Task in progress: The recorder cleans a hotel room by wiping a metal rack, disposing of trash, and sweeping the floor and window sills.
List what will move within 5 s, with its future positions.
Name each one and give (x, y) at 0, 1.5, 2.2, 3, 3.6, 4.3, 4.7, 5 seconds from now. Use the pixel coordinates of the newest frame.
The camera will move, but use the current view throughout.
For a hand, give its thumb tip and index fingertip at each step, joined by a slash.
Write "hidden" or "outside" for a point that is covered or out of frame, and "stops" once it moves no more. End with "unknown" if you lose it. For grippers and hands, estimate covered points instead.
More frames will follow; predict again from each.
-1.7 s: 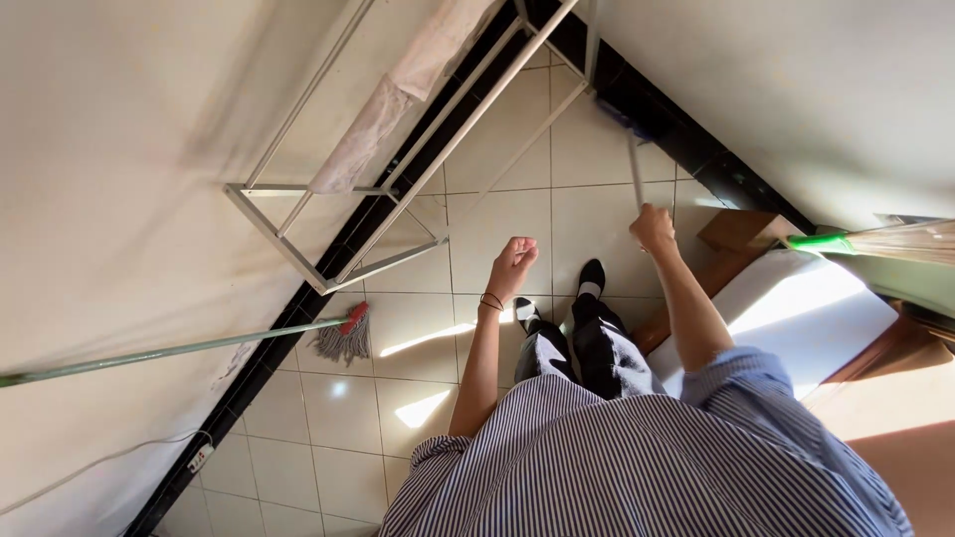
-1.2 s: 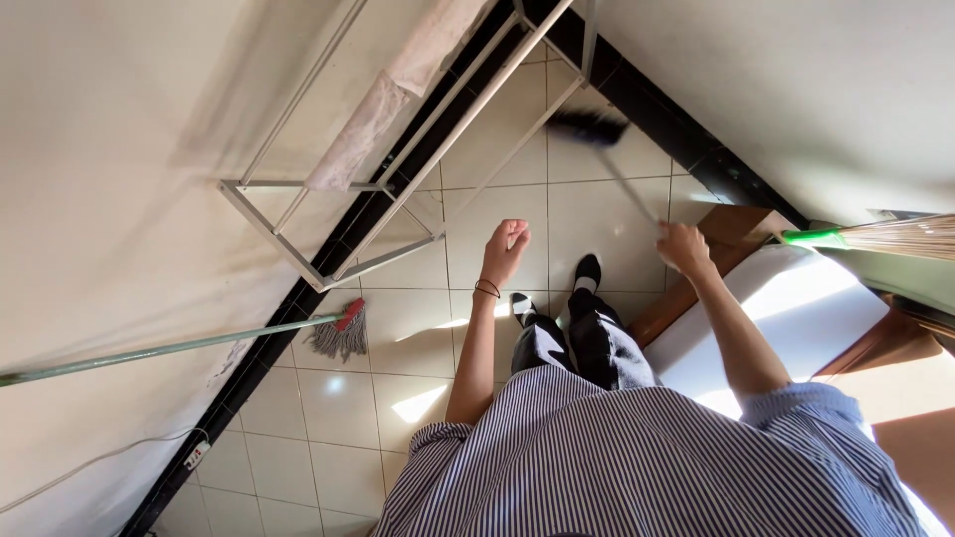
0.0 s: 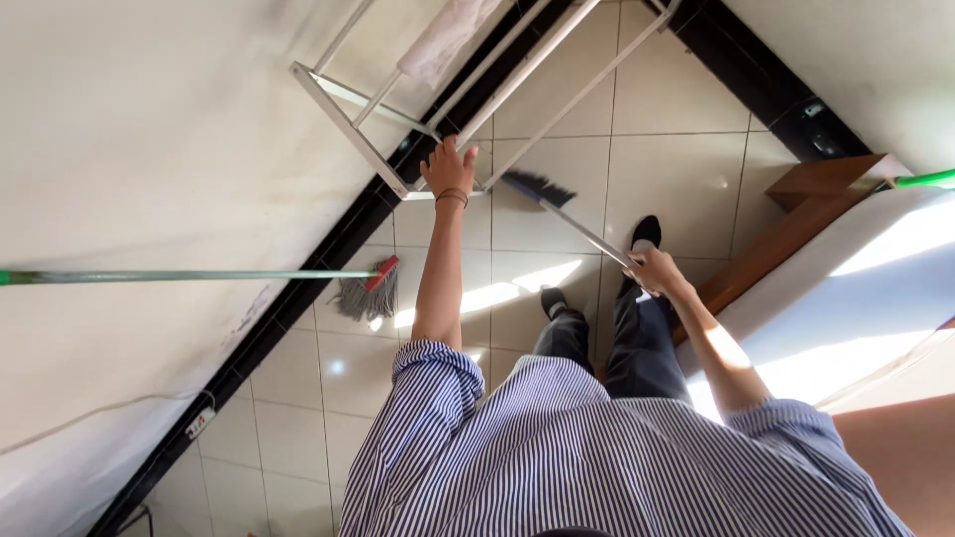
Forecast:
broom with black bristles and grey handle: (573, 224) (569, 257) (663, 175) (644, 18) outside outside (572, 22) outside
metal drying rack with a towel: (466, 63) (400, 182) (411, 145) (393, 116) (394, 135) (393, 135) (394, 138) (391, 147)
left hand: (473, 145)/(450, 138) (375, 271)/(353, 262) (619, 188)/(605, 171) (573, 22)/outside outside outside outside (540, 73)/(516, 62)
right hand: (626, 269)/(625, 257) (617, 299)/(616, 289) (687, 222)/(683, 215) (702, 72)/(702, 60) (670, 15)/(667, 9) outside (614, 46)/(613, 47) (683, 35)/(686, 37)

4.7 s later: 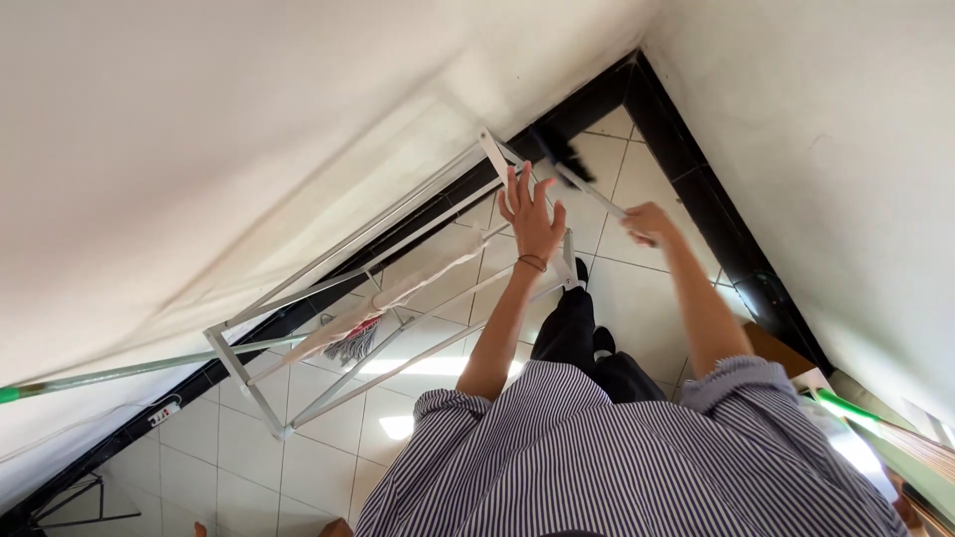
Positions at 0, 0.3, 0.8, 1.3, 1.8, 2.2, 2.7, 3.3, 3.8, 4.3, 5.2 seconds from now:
broom with black bristles and grey handle: (586, 188) (655, 174) (632, 219) (623, 215) (589, 185) (630, 167) (526, 216) (614, 167) (549, 207) (595, 252) (713, 410)
metal drying rack with a towel: (400, 295) (396, 297) (394, 283) (386, 306) (382, 331) (382, 328) (370, 355) (368, 360) (373, 358) (366, 357) (518, 341)
left hand: (557, 201)/(551, 183) (543, 281)/(524, 262) (509, 297)/(495, 301) (500, 332)/(489, 347) (500, 308)/(497, 308) (524, 266)/(511, 225) (529, 325)/(525, 288) (548, 267)/(524, 244) (548, 305)/(509, 282) (536, 329)/(520, 324) (736, 338)/(700, 313)
right hand: (620, 224)/(619, 219) (683, 232)/(686, 232) (680, 275)/(684, 257) (675, 262)/(676, 243) (614, 226)/(615, 219) (678, 207)/(681, 190) (573, 229)/(572, 223) (635, 201)/(639, 209) (636, 209)/(628, 199) (640, 272)/(642, 269) (734, 469)/(732, 452)

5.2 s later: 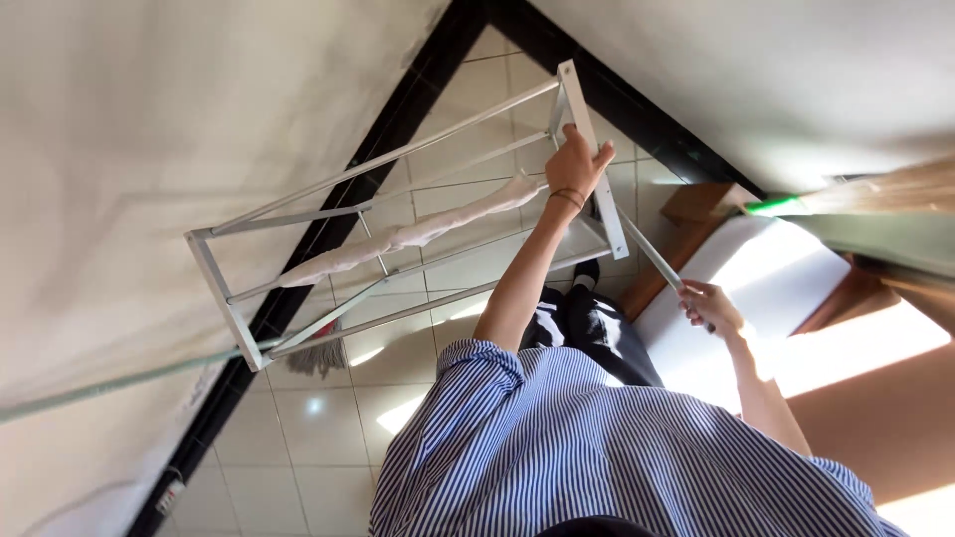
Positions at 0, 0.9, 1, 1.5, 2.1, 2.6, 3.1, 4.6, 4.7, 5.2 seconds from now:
broom with black bristles and grey handle: (645, 248) (664, 252) (647, 255) (567, 248) (606, 269) (613, 201) (590, 195) (489, 185) (479, 185) (429, 145)
metal drying rack with a towel: (418, 231) (496, 170) (500, 168) (524, 159) (591, 163) (621, 88) (616, 88) (612, 74) stops
left hand: (611, 141)/(575, 136) (529, 159)/(513, 134) (453, 176)/(432, 159) (315, 225)/(292, 228) (351, 94)/(344, 108) outside outside (400, 211)/(398, 198) (398, 219)/(394, 205) (376, 201)/(370, 189)
right hand: (680, 293)/(677, 281) (700, 227)/(680, 242) (687, 226)/(670, 244) (595, 226)/(588, 230) (631, 254)/(628, 255) (650, 190)/(648, 187) (632, 180)/(627, 178) (489, 241)/(496, 229) (471, 232)/(479, 228) (451, 192)/(455, 178)

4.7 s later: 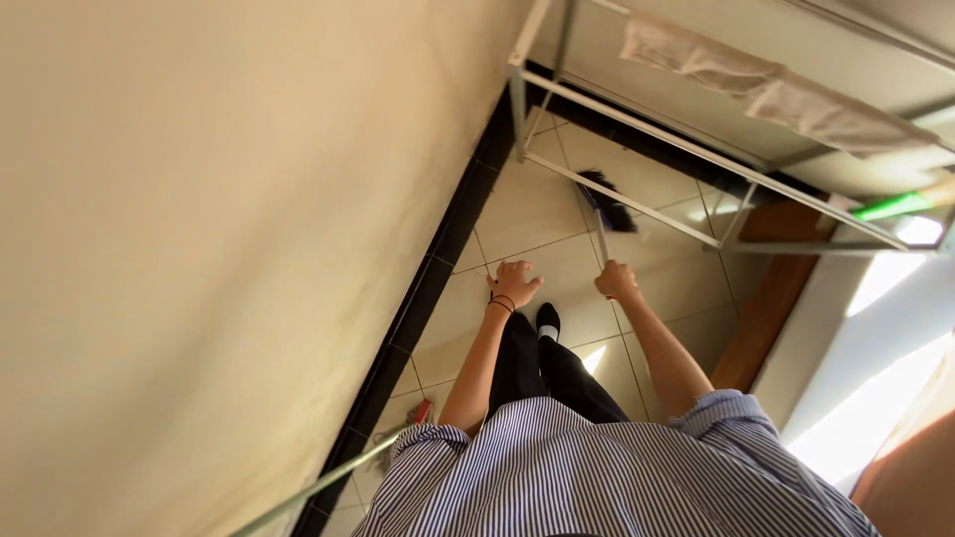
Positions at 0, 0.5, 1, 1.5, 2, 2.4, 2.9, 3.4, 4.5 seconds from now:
broom with black bristles and grey handle: (603, 234) (548, 207) (501, 266) (496, 226) (510, 241) (480, 272) (518, 225) (464, 326) (466, 329)
left hand: (542, 279)/(529, 267) (519, 266)/(506, 256) (492, 275)/(481, 263) (463, 302)/(453, 289) (452, 311)/(443, 299) (455, 318)/(446, 308) (451, 321)/(441, 312) (454, 321)/(444, 312) (406, 394)/(400, 381)
right hand: (605, 279)/(608, 275) (581, 245)/(577, 232) (542, 287)/(532, 271) (517, 279)/(518, 269) (563, 274)/(551, 256) (509, 312)/(510, 298) (546, 252)/(551, 245) (506, 352)/(496, 334) (525, 355)/(514, 334)

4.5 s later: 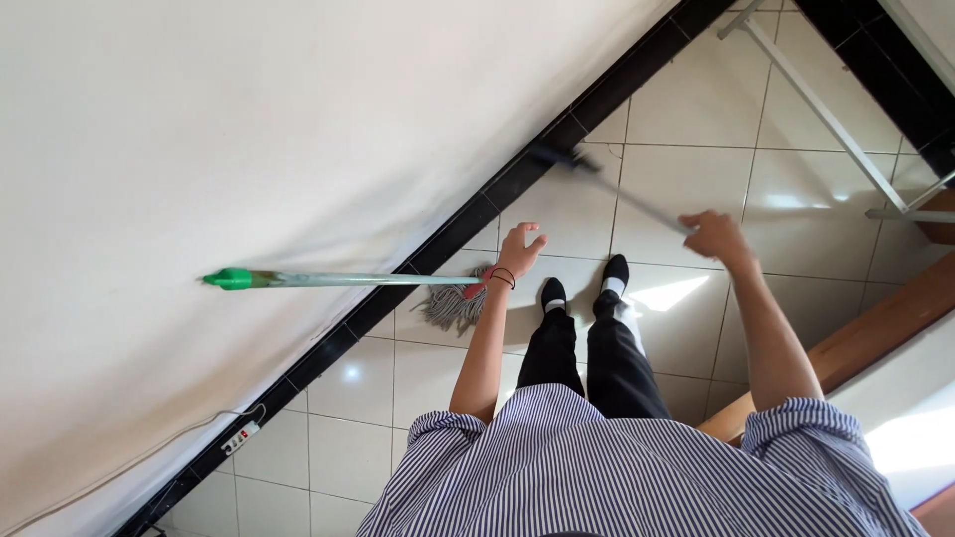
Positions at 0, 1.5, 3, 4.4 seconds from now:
broom with black bristles and grey handle: (624, 195) (640, 142) (725, 107) (646, 241)
left hand: (546, 235)/(535, 223) (627, 162)/(615, 153) (658, 191)/(645, 180) (651, 397)/(695, 383)
right hand: (687, 243)/(679, 219) (645, 214)/(651, 200) (716, 173)/(721, 160) (689, 293)/(680, 270)

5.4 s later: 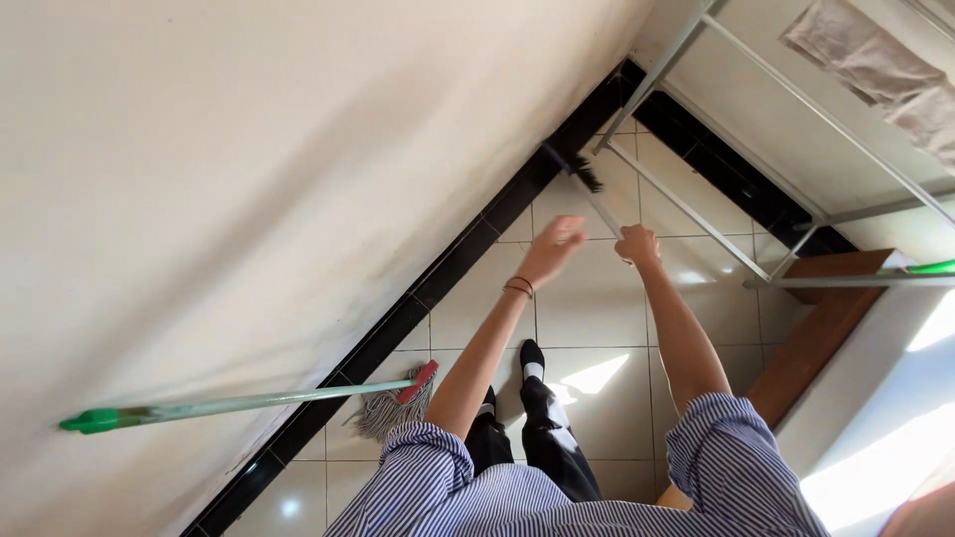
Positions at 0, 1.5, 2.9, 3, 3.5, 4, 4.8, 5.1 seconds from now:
broom with black bristles and grey handle: (592, 201) (551, 304) (617, 391) (576, 410) (761, 412) (602, 436) (533, 441) (552, 384)
left hand: (590, 236)/(584, 223) (523, 266)/(520, 260) (599, 395)/(596, 385) (608, 401)/(606, 392) (623, 431)/(618, 417) (627, 437)/(623, 423) (535, 458)/(533, 444) (439, 444)/(433, 424)
right hand: (623, 248)/(619, 235) (618, 349)/(612, 327) (611, 457)/(614, 441) (589, 490)/(593, 462) (730, 463)/(731, 456) (642, 519)/(642, 491) (555, 518)/(563, 494) (558, 457)/(567, 435)

